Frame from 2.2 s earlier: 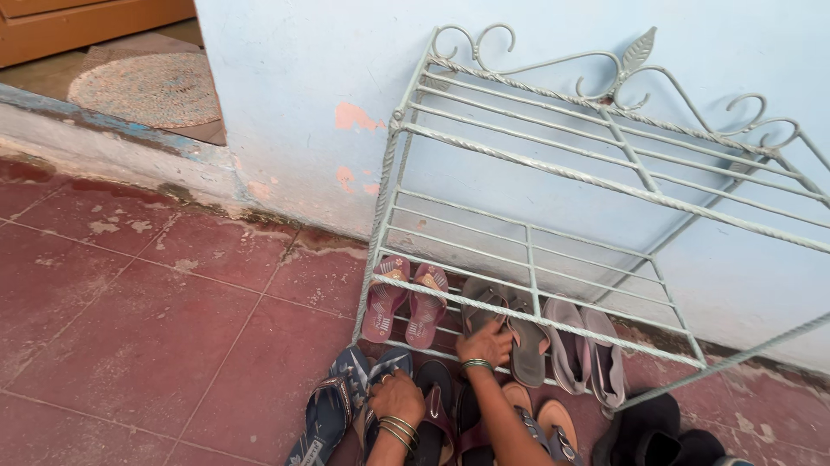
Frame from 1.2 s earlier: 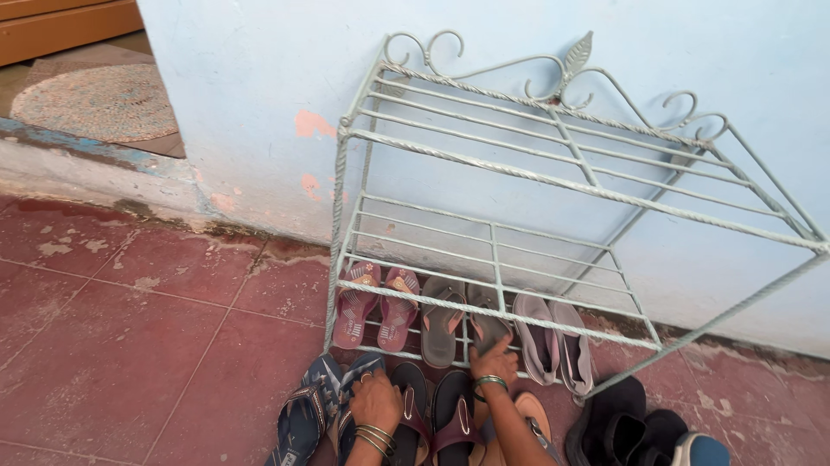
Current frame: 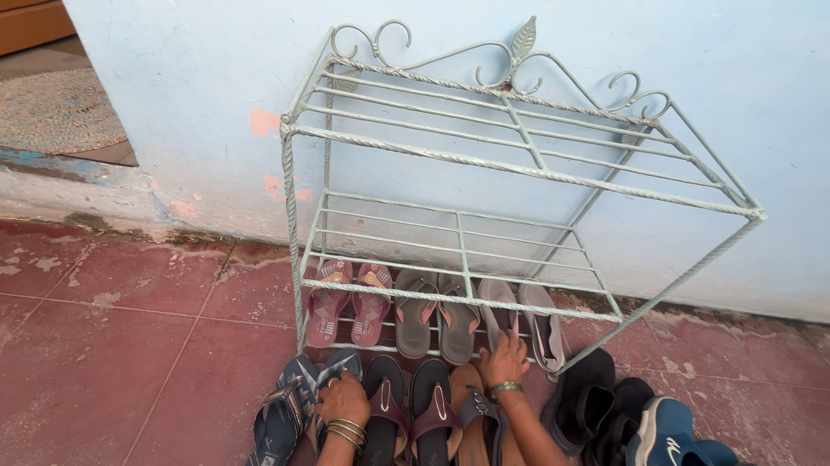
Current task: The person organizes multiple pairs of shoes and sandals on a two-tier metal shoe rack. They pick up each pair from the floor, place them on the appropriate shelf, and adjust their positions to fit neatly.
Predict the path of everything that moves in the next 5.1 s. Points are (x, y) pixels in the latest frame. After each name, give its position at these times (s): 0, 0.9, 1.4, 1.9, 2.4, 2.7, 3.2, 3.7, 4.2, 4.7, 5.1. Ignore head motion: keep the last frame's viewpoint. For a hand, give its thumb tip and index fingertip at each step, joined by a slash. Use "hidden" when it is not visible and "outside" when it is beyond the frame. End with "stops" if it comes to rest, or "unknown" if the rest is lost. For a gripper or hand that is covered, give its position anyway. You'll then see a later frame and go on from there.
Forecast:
black sandal with maroon strap: (432, 412) (451, 398) (461, 336) (480, 338) (493, 324) (468, 287) (390, 325) (343, 252) (336, 232) stops
black sandal with maroon strap: (384, 408) (384, 408) (384, 408) (384, 408) (384, 408) (384, 408) (384, 408) (384, 408) (384, 408) (385, 412) (416, 403)
left hand: (354, 389)/(344, 379) (459, 447)/(447, 400) (480, 393)/(458, 357) (527, 444)/(485, 370) (547, 445)/(505, 361) (506, 415)/(450, 318) (409, 389)/(382, 346) (341, 337)/(334, 306) (325, 323)/(324, 302) (375, 421)/(371, 411) (398, 419)/(400, 406)
right hand: (483, 354)/(502, 332) (467, 405)/(469, 382) (474, 463)/(524, 383) outside/(535, 377) outside/(556, 370) (494, 438)/(545, 337) (397, 424)/(410, 368) (334, 297)/(360, 273) (313, 278)/(341, 253) (396, 432)/(409, 411) outside/(435, 430)

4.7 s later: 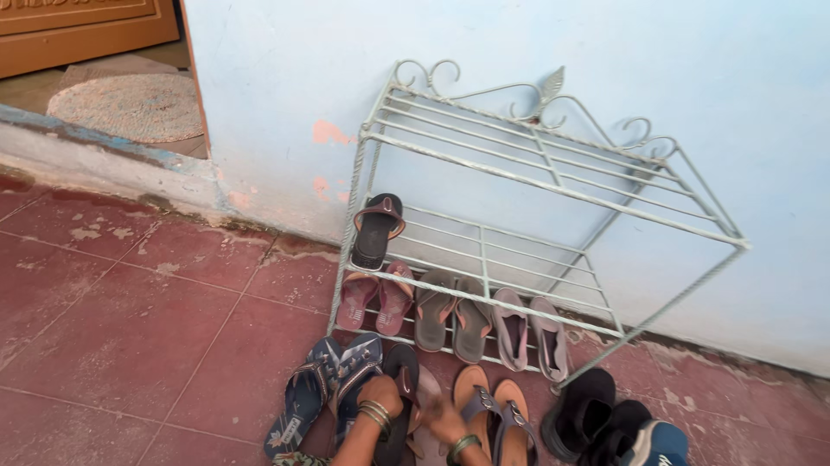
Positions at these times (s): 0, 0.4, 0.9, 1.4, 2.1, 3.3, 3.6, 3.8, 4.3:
black sandal with maroon strap: (399, 395) (431, 386) (426, 315) (426, 259) (416, 236) (423, 232) stops
tan sandal with grey strap: (514, 425) (514, 425) (514, 425) (514, 425) (514, 425) (514, 425) (538, 406) (571, 360) (604, 292)
left hand: (391, 400)/(387, 391) (415, 393)/(417, 382) (426, 373)/(404, 330) (408, 326)/(397, 293) (397, 316)/(389, 290) (391, 385)/(392, 373) (506, 433)/(493, 406) (577, 408)/(566, 387) (605, 315)/(601, 313)
right hand: (410, 409)/(422, 395) (426, 446)/(443, 415) (429, 385)/(430, 363) (428, 300)/(424, 299) (426, 261)/(418, 270) (524, 444)/(541, 446) (568, 420)/(565, 436) (614, 388)/(602, 395) (618, 352)/(631, 339)

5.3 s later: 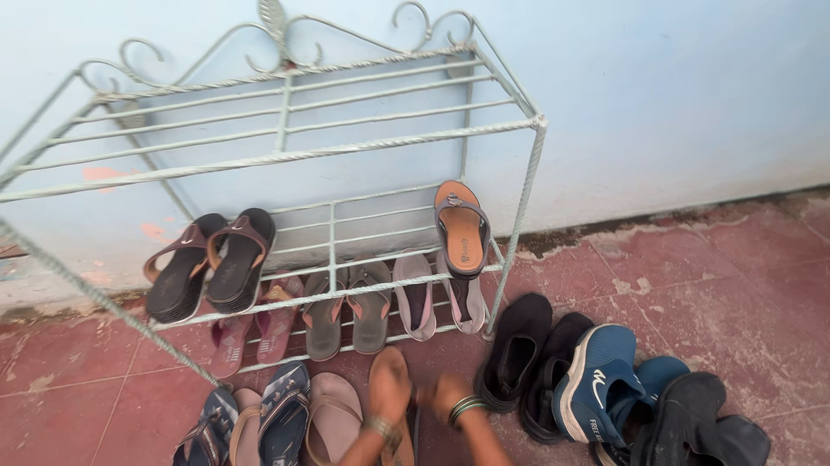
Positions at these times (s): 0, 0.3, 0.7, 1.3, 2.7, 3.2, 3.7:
tan sandal with grey strap: (393, 408) (405, 407) (397, 381) (404, 245) (417, 246) stops
navy patterned flip-flop: (284, 414) (284, 414) (284, 414) hidden (292, 437) (304, 311) (296, 265)
left hand: (404, 361)/(399, 356) (396, 424)/(380, 414) (399, 407)/(370, 378) (391, 251)/(380, 237) (276, 445)/(270, 447) (290, 353)/(285, 333) (237, 365)/(240, 362)
right hand: (421, 395)/(437, 401) (411, 425)/(415, 424) (437, 414)/(432, 397) (433, 342)/(436, 305) (390, 424)/(386, 403) (315, 387)/(334, 332) (303, 286)/(317, 266)

